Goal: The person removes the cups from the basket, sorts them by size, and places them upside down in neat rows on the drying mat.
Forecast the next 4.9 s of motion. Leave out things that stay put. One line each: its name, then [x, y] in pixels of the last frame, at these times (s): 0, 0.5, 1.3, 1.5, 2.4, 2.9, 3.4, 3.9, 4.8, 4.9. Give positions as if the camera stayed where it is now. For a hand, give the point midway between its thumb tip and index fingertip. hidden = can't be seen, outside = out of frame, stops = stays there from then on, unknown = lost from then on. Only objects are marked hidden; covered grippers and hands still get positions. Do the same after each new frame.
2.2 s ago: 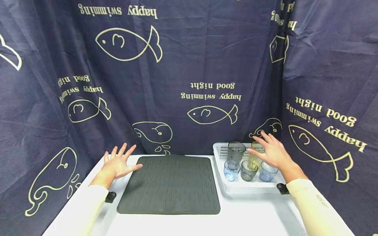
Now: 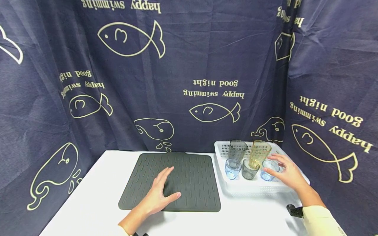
short blue glass cup: [269, 170] [269, 170] [269, 170] [268, 170] [268, 171] [268, 168] [266, 167] [264, 164] [236, 171] [233, 173]
left hand: [177, 182] [182, 187] [187, 193] [188, 194] [189, 192] [188, 188] stops
right hand: [268, 165] [270, 164] [272, 167] [273, 168] [272, 169] [272, 167] [269, 165] [266, 162] [239, 174] [235, 176]

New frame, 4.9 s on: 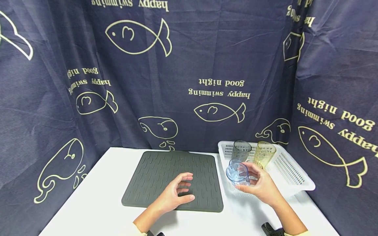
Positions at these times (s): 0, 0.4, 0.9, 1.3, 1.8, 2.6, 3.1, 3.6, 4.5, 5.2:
short blue glass cup: [238, 174] [227, 180] [220, 183] [215, 185] [210, 187] [206, 187] [205, 187] [203, 187] [199, 188] [193, 187]
left hand: [194, 186] [195, 187] [197, 187] [199, 188] [199, 188] [199, 186] [200, 187] [197, 186] [192, 189] [173, 191]
right hand: [239, 177] [228, 182] [220, 185] [215, 187] [210, 189] [206, 189] [203, 189] [207, 187] [204, 190] [198, 188]

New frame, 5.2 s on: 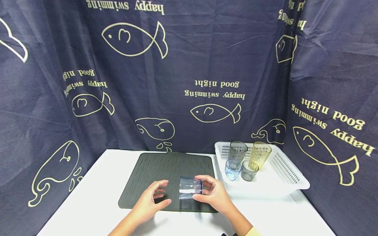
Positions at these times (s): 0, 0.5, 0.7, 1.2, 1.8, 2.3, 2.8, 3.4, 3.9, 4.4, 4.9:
short blue glass cup: [190, 188] [188, 183] [187, 181] [183, 176] [179, 171] [174, 167] [169, 166] [163, 165] [159, 163] [155, 164] [153, 164]
left hand: [170, 192] [147, 191] [140, 194] [132, 194] stops
right hand: [195, 189] [193, 184] [192, 182] [188, 177] [184, 171] [179, 167] [171, 165] [165, 164] [160, 161] [155, 161] [153, 161]

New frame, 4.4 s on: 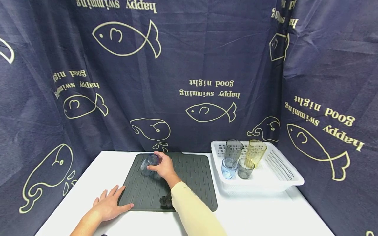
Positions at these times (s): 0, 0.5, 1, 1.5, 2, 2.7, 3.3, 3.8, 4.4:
right hand: [151, 161] [149, 162] [146, 162] [146, 162] [150, 163] [159, 167] [175, 177] [193, 185] [211, 192]

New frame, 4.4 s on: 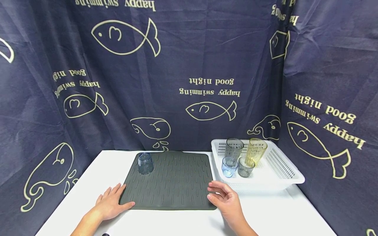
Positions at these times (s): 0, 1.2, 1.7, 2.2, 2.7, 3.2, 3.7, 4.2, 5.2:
left hand: [128, 195] [129, 195] [128, 196] [128, 196] [129, 196] [128, 196] [130, 194] [142, 190] [165, 189]
right hand: [211, 191] [254, 175] [256, 166] [254, 161] [253, 161] [252, 163] [251, 165] stops

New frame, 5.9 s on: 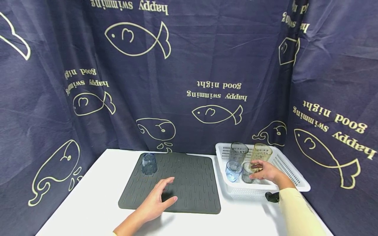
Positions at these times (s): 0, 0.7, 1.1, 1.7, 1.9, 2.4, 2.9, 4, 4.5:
short gray glass cup: [250, 172] [251, 170] [252, 169] [250, 167] [246, 168] [235, 177] [223, 186] [207, 196] [205, 196]
left hand: [176, 189] [185, 189] [188, 190] [193, 191] [195, 191] [197, 192] [200, 192] [204, 194] [203, 195]
right hand: [252, 172] [252, 169] [252, 168] [250, 167] [246, 169] [235, 177] [223, 188] [206, 198] [204, 199]

